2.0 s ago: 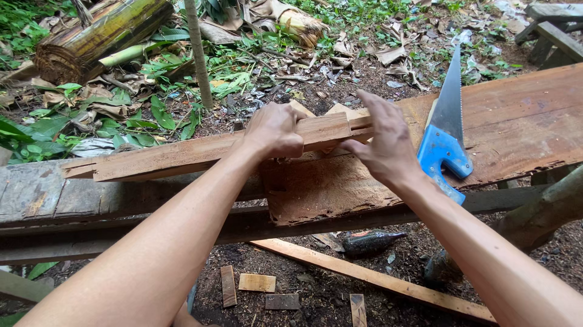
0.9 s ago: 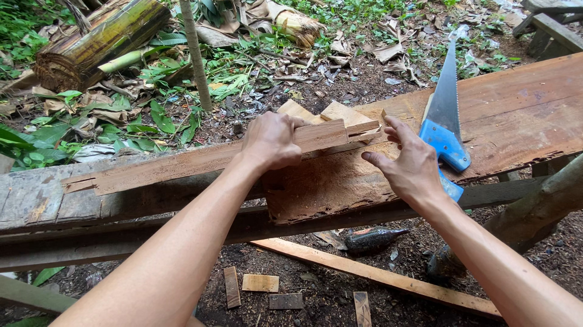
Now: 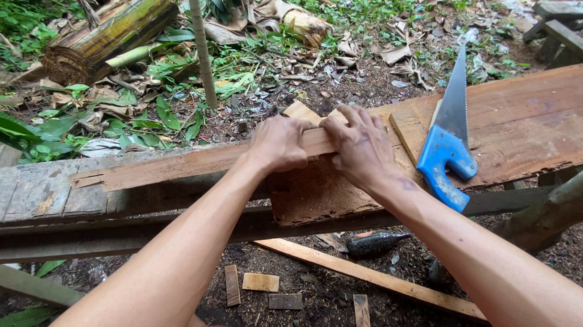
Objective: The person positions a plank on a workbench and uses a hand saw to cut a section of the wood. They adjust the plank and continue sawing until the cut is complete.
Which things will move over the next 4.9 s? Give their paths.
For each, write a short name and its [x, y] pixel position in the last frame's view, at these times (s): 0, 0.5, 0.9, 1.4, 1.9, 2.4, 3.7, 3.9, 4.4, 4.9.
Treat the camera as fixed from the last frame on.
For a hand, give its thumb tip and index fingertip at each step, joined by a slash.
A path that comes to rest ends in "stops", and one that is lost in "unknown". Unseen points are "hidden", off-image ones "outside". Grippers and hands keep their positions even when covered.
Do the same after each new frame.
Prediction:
long weathered plank with notched ends: [228, 157] [230, 154] [235, 156] [239, 150] [244, 155] [241, 152] [242, 159] [243, 159] [242, 157] [249, 162]
left hand: [294, 151]/[314, 126] [293, 150]/[315, 125] [298, 155]/[304, 136] [232, 176]/[244, 132] [253, 181]/[264, 133] [250, 161]/[258, 134] [240, 164]/[241, 136] [190, 151]/[188, 142] [156, 158]/[155, 159] [118, 170]/[107, 175]
right hand: [339, 153]/[324, 118] [355, 151]/[360, 103] [329, 155]/[315, 118] [327, 153]/[316, 122] [337, 154]/[317, 130] [331, 144]/[318, 125] [331, 163]/[307, 132] [333, 161]/[308, 133] [329, 157]/[308, 132] [336, 161]/[309, 134]

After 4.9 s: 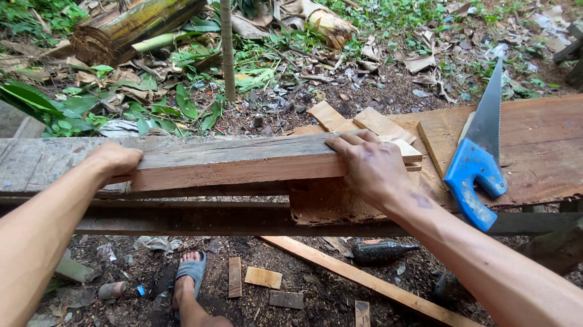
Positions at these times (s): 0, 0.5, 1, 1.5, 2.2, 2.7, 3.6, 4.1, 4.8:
long weathered plank with notched ends: [264, 160] [313, 144] [364, 148] [361, 149] [362, 148] [364, 144] [396, 124] [410, 120] [429, 126]
hand saw with blue handle: [477, 150] [477, 150] [477, 150] [477, 150] [477, 150] [477, 150] [477, 150] [548, 176] outside
left hand: [137, 157]/[126, 161] [181, 138]/[184, 155] [225, 148]/[229, 161] [222, 150]/[225, 162] [225, 148]/[227, 160] [237, 135]/[240, 147] [253, 102]/[255, 115] [268, 106]/[271, 119] [296, 113]/[302, 129]
right hand: [353, 167]/[329, 138] [412, 155]/[402, 116] [467, 156]/[456, 113] [485, 130]/[471, 154] [483, 158]/[480, 146] [453, 140]/[468, 149] [459, 142]/[484, 148] [441, 164]/[485, 147] [519, 229]/[544, 181]

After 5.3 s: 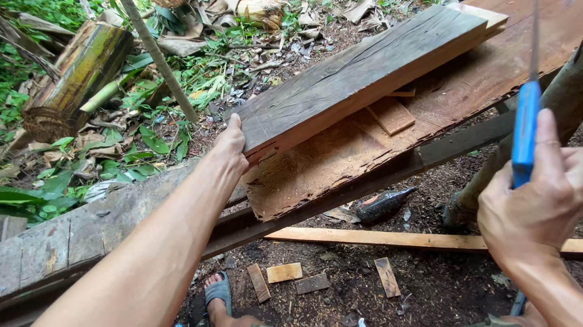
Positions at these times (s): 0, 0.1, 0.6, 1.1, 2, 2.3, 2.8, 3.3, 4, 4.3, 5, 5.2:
long weathered plank with notched ends: [360, 80] [357, 81] [378, 84] [356, 78] [356, 78] [356, 78] [356, 78] [356, 78] [356, 78] [354, 79] [341, 62] [346, 61]
hand saw with blue handle: [528, 100] [530, 89] [337, 114] [238, 128] [189, 148] [194, 164] [196, 167] [197, 167] [179, 147] stops
gray-faced wood offcut: [402, 92] [402, 92] [402, 92] [402, 92] [402, 92] [402, 92] [402, 92] [402, 92] [406, 96] [406, 92] [363, 108] [361, 107]
left hand: [235, 114]/[258, 119] [232, 116]/[257, 121] [252, 137]/[240, 141] [234, 119]/[236, 120] [185, 140]/[184, 128] [177, 157]/[178, 146] [171, 164]/[168, 158] [195, 158]/[191, 150] [230, 144]/[235, 148] [256, 128]/[267, 135] [236, 90]/[249, 104] [237, 88]/[250, 103]
right hand: [516, 160]/[550, 115] [518, 153]/[554, 102] [373, 164]/[353, 125] [286, 163]/[247, 140] [249, 213]/[243, 143] [260, 183]/[260, 132] [371, 134]/[376, 116] [406, 104]/[419, 90] [420, 90]/[426, 86] [425, 84]/[422, 85] [392, 114]/[389, 120] [389, 110]/[397, 112]

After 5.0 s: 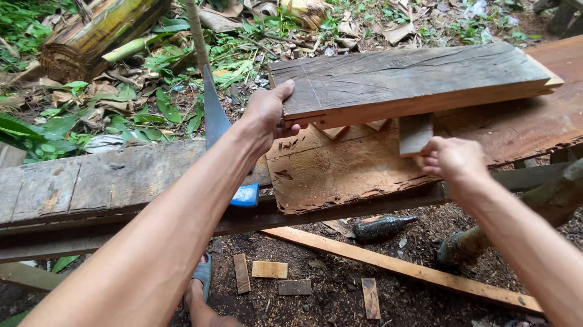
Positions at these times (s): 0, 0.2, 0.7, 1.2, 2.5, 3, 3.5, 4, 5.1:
long weathered plank with notched ends: [410, 84] [414, 83] [411, 83] [411, 85] [413, 87] [414, 85] [414, 77] [412, 82] [401, 103]
wide tan wood offcut: [437, 130] [437, 130] [437, 130] [437, 130] [502, 131] [524, 140] stops
gray-faced wood offcut: [415, 134] [419, 133] [383, 141] [469, 140] [540, 154] stops
narrow pale wood offcut: [332, 132] [332, 132] [332, 132] [332, 132] [332, 132] [332, 132] [304, 130] [307, 150] [293, 174]
pale rectangular wood offcut: [376, 124] [376, 124] [376, 124] [376, 124] [376, 124] [376, 124] [337, 124] [337, 145] [351, 169]
left hand: [292, 81]/[298, 99] [293, 80]/[299, 98] [290, 81]/[295, 96] [287, 82]/[293, 98] [286, 88]/[292, 104] [286, 84]/[293, 100] [290, 75]/[296, 89] [291, 79]/[296, 92] [288, 122]/[287, 132]
right hand: [430, 146]/[425, 150] [433, 142]/[438, 145] [396, 161]/[400, 130] [481, 164]/[474, 151] [473, 149]/[507, 169] [466, 138]/[515, 136] [308, 147]/[313, 112] [307, 199]/[303, 170] [374, 192]/[393, 170]

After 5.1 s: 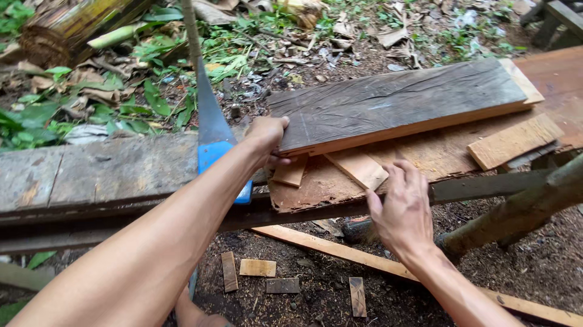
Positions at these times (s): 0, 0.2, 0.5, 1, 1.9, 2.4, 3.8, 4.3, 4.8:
hand saw with blue handle: [217, 145] [217, 145] [217, 145] [217, 145] [217, 145] [217, 145] [208, 100] [304, 97] [331, 112]
narrow pale wood offcut: [291, 170] [291, 170] [291, 170] [292, 174] [313, 179] stops
pale rectangular wood offcut: [358, 167] [360, 171] [361, 175] [379, 172] [485, 137] [498, 130] stops
left hand: [288, 120]/[286, 130] [279, 120]/[272, 126] [255, 98]/[259, 108] [289, 137]/[286, 140] [296, 142]/[292, 154] [280, 147]/[278, 153] [226, 117]/[227, 118] [299, 112]/[301, 118] [286, 101]/[265, 83]
right hand: [371, 193]/[391, 171] [363, 191]/[388, 170] [350, 194]/[392, 185] [384, 187]/[408, 195] [484, 153]/[496, 176] [454, 168]/[494, 159] [269, 181]/[280, 129] [319, 145]/[324, 95] [337, 152]/[343, 129]

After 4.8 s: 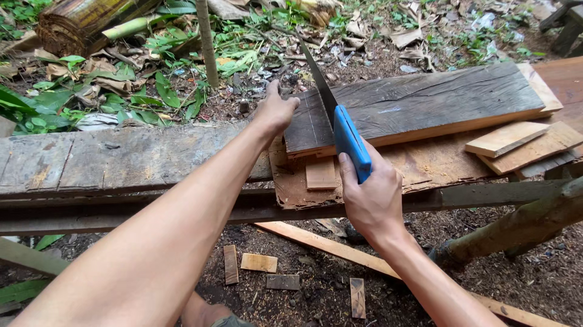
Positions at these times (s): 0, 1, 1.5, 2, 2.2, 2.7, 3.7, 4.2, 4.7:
long weathered plank with notched ends: [414, 107] [410, 104] [408, 99] [409, 114] [415, 114] [409, 123] [409, 128] stops
hand saw with blue handle: [342, 118] [335, 106] [341, 111] [340, 126] [335, 136] [329, 150] [324, 163] [326, 167] [328, 162]
left hand: [294, 103]/[274, 84] [294, 97]/[286, 92] [295, 102]/[286, 97] [291, 106]/[281, 114] [294, 108]/[280, 114] [299, 109]/[282, 116] [295, 114]/[294, 119] stops
right hand: [344, 157]/[351, 134] [335, 140]/[343, 111] [338, 149]/[348, 110] [339, 156]/[352, 135] [334, 170]/[348, 147] [327, 185]/[334, 161] [324, 202]/[327, 179] [328, 206]/[330, 178] [328, 199]/[326, 190]

